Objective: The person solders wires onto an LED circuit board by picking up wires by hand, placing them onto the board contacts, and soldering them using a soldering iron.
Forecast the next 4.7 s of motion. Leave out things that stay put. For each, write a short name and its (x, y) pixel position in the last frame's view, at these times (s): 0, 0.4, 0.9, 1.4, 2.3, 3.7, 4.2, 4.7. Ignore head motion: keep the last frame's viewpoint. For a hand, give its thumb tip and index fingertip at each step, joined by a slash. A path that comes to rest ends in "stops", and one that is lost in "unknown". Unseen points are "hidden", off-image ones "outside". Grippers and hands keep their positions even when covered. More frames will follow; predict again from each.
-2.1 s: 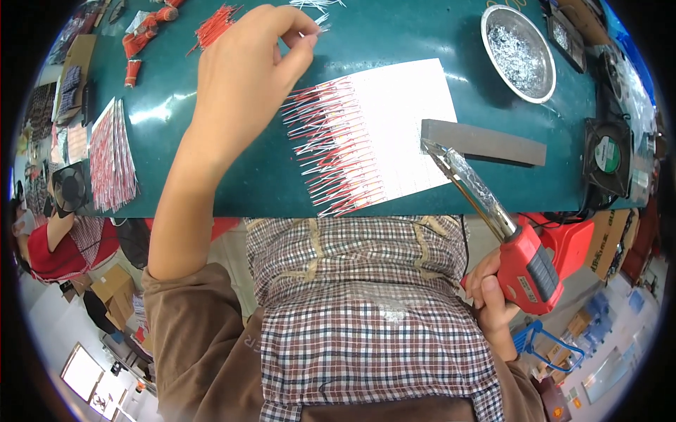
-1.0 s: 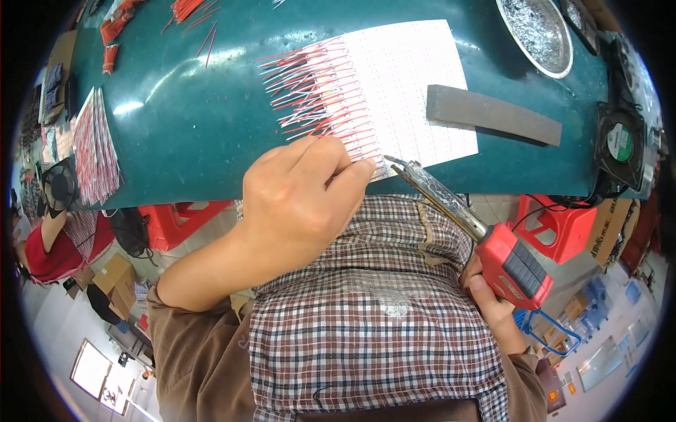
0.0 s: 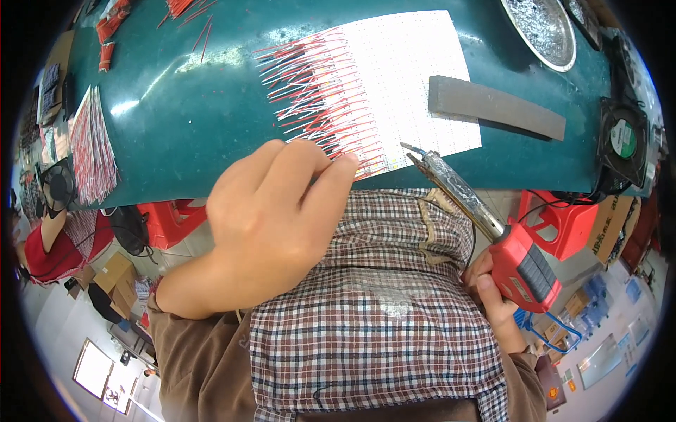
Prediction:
red soldering gun: (505, 242) (500, 244) (492, 243) (500, 246) (496, 248) (502, 242) (489, 251) (481, 253)
left hand: (324, 178)/(350, 159) (350, 175)/(371, 160) (349, 175)/(372, 159) (350, 174)/(373, 159) (350, 178)/(370, 163) (302, 23)/(294, 11) (349, 183)/(367, 171) (346, 182)/(366, 171)
right hand: (471, 279)/(475, 271) (467, 283)/(470, 267) (460, 280)/(462, 268) (466, 284)/(471, 271) (462, 285)/(467, 280) (471, 277)/(470, 271) (458, 285)/(461, 279) (453, 291)/(458, 280)

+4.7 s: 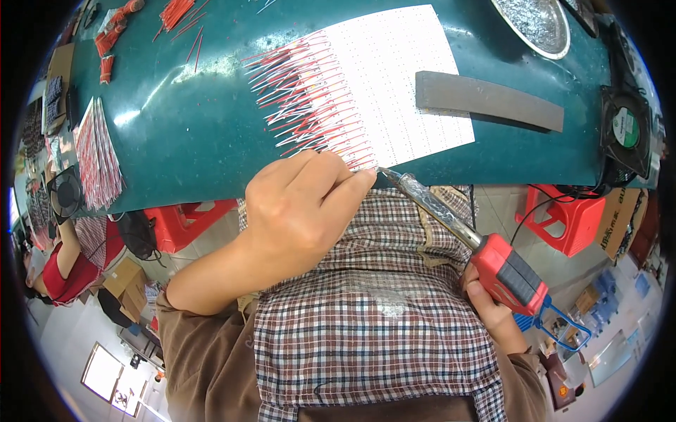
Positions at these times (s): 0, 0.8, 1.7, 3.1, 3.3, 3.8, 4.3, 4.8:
red soldering gun: (485, 251) (499, 250) (500, 252) (496, 253) (511, 251) (633, 213) (619, 153) (567, 154)
left hand: (345, 184)/(363, 173) (344, 195)/(360, 172) (361, 180)/(381, 166) (362, 182)/(386, 168) (362, 181)/(385, 165) (372, 178)/(385, 169) (288, 12)/(268, 14) (285, 16)/outside
right hand: (457, 290)/(462, 279) (464, 285)/(467, 277) (466, 288)/(467, 280) (467, 287)/(470, 281) (475, 285)/(478, 281) (585, 218)/(589, 195) (580, 179)/(585, 159) (530, 199)/(530, 172)

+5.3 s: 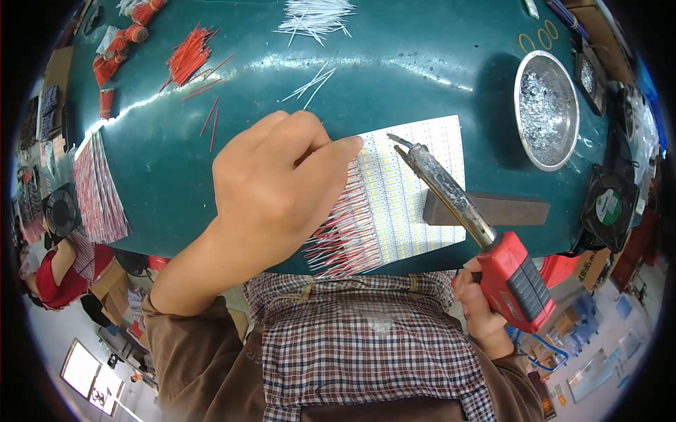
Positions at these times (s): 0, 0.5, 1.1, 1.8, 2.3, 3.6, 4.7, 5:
red soldering gun: (494, 250) (483, 248) (519, 245) (584, 218) (495, 261) stops
left hand: (328, 154)/(353, 143) (326, 164)/(349, 153) (330, 173)/(349, 156) (338, 167)/(354, 157) (335, 165)/(357, 154) (337, 176)/(360, 161) (333, 176)/(351, 164) (339, 177)/(358, 165)
right hand: (454, 289)/(455, 270) (452, 285)/(456, 284) (474, 282)/(475, 273) (556, 256)/(563, 239) (455, 297)/(465, 273) (455, 297)/(465, 273) (456, 296)/(459, 286) (451, 299)/(460, 279)

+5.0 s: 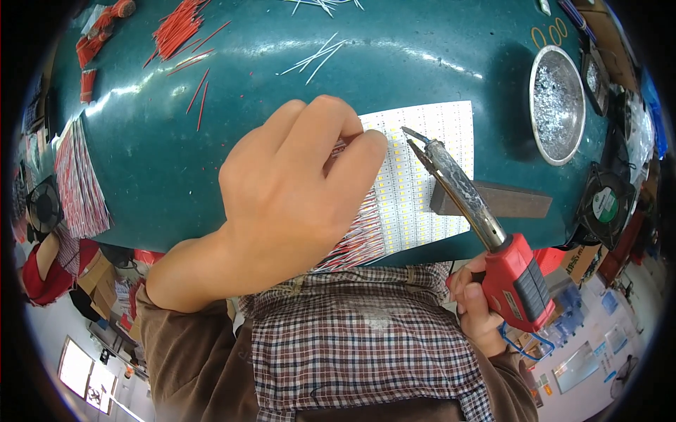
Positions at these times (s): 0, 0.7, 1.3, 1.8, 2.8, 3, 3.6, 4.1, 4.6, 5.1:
red soldering gun: (503, 251) (488, 253) (500, 252) (501, 254) (476, 253) (474, 251) (488, 254) (480, 255) (490, 256) (479, 259)
left hand: (344, 148)/(368, 136) (349, 150)/(364, 143) (339, 146)/(352, 134) (311, 73)/(295, 59) (335, 166)/(363, 151) (334, 165)/(364, 151) (334, 164)/(362, 148) (331, 169)/(360, 153) (331, 177)/(364, 154) (334, 178)/(364, 157)
right hand: (456, 288)/(464, 266) (451, 288)/(456, 283) (458, 287)/(466, 276) (458, 286)/(459, 276) (433, 291)/(435, 276) (433, 290)/(435, 277) (449, 288)/(453, 276) (437, 293)/(438, 282) (446, 292)/(444, 285) (439, 295)/(439, 289)

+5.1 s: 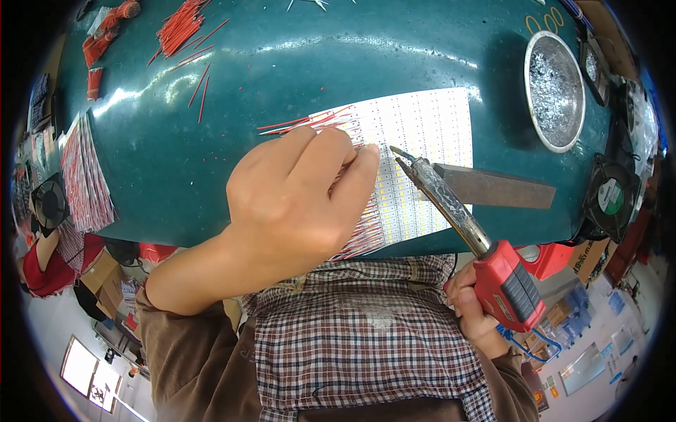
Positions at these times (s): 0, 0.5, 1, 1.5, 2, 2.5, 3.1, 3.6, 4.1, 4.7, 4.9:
red soldering gun: (489, 256) (491, 259) (499, 259) (486, 261) (485, 261) (491, 259) (485, 257) (482, 255) (537, 247) (588, 182) (590, 179)
left hand: (340, 167)/(369, 145) (337, 177)/(371, 145) (314, 175)/(342, 149) (349, 172)/(369, 158) (347, 170)/(367, 157) (348, 165)/(359, 157) (353, 150)/(356, 147) (358, 151)/(356, 148) (356, 146)/(355, 143) (350, 179)/(327, 190) (302, 365)/(281, 386)
right hand: (447, 293)/(448, 287) (450, 292)/(454, 286) (459, 291)/(465, 283) (445, 297)/(446, 288) (447, 296)/(447, 288) (454, 292)/(456, 285) (444, 293)/(447, 283) (443, 292)/(444, 282) (497, 278)/(495, 263) (576, 197)/(573, 184) (576, 191)/(575, 178)

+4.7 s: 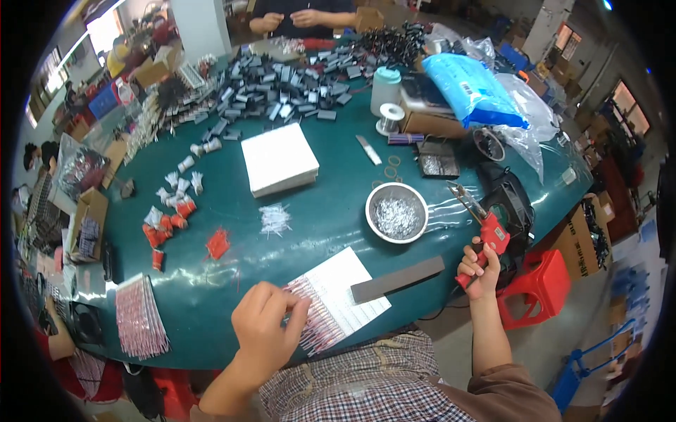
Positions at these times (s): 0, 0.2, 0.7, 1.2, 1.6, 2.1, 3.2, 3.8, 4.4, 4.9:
red soldering gun: (487, 228) (490, 224) (493, 224) (496, 222) (499, 221) (501, 218) hidden (502, 222) (497, 220) (498, 217)
left hand: (306, 304)/(296, 308) (288, 348)/(278, 352) (195, 419)/(155, 421) outside unknown
right hand: (488, 244)/(479, 241) (488, 242)/(479, 236) (490, 238)/(482, 232) (497, 234)/(487, 228) (500, 233)/(490, 226) (503, 233)/(493, 227) unknown

